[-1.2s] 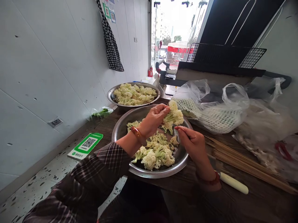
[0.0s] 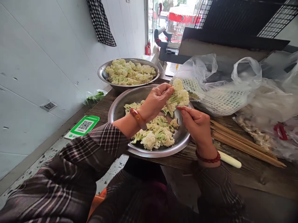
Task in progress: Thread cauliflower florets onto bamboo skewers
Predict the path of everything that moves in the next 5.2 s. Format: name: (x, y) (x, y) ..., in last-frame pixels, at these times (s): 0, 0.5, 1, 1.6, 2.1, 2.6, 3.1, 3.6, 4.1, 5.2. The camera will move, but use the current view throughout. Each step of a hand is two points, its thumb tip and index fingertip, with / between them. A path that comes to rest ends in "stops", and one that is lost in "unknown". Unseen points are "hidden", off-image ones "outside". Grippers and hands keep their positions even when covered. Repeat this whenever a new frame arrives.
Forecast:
bamboo skewer with cauliflower florets: (178, 97) (181, 98) (188, 93) (189, 93) (181, 96) (176, 99) stops
small cauliflower floret: hidden hidden hidden (172, 110) (166, 84) (163, 79) (163, 79) (164, 82) (166, 84) (167, 91)
left hand: (177, 88)/(174, 94) (177, 87)/(177, 94) (173, 116)/(178, 117) (172, 114)/(176, 112) (166, 84)/(167, 79) (163, 83)/(164, 75) (162, 84)/(163, 76) (160, 87)/(165, 82) (165, 89)/(167, 84) (169, 91)/(169, 93)
right hand: (182, 112)/(176, 110) (183, 110)/(182, 120) (192, 103)/(186, 109) (192, 104)/(185, 107) (187, 107)/(182, 114) (182, 110)/(179, 119) (182, 110)/(180, 120) (182, 110)/(180, 120) (183, 110)/(182, 121) (181, 110)/(180, 120)

